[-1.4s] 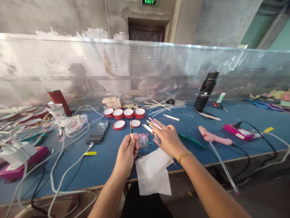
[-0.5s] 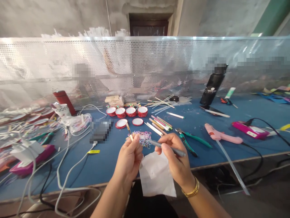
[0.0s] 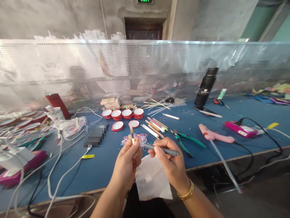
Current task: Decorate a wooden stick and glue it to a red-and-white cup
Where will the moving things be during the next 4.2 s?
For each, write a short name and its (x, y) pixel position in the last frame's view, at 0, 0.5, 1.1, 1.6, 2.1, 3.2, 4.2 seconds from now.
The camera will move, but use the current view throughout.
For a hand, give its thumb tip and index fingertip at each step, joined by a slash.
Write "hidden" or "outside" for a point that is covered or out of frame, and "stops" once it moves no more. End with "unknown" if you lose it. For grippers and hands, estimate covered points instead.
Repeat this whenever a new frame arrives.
small wooden stick: (132, 135) (127, 136) (127, 129) (129, 131) (128, 131) (122, 133) (133, 139)
grey marker: (161, 150) (158, 153) (151, 131) stops
white marker with teal end: (171, 116) (171, 116) (171, 116) (171, 116) (166, 114) hidden (145, 168)
left hand: (140, 139)/(138, 145) (137, 140)/(136, 149) (133, 134)/(136, 137) (133, 135)/(137, 140) (133, 136)/(136, 141) (129, 137)/(133, 134) (140, 145)/(141, 152)
right hand: (156, 146)/(154, 150) (153, 151)/(152, 152) (162, 128)/(154, 125) (169, 118)/(167, 118) (173, 115)/(172, 114) (143, 149)/(142, 158) (139, 150)/(136, 149)

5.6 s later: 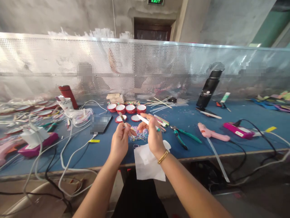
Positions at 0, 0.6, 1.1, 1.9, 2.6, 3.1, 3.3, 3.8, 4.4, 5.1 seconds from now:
small wooden stick: (123, 119) (134, 127) stops
white marker with teal end: (149, 123) (150, 136) (150, 139) (148, 140) stops
left hand: (132, 126)/(131, 128) (139, 134)/(138, 143) (137, 135)/(138, 141) (137, 136)/(137, 146) stops
right hand: (151, 118)/(141, 118) (143, 131)/(144, 134) (144, 135)/(146, 137) (144, 136)/(146, 141) stops

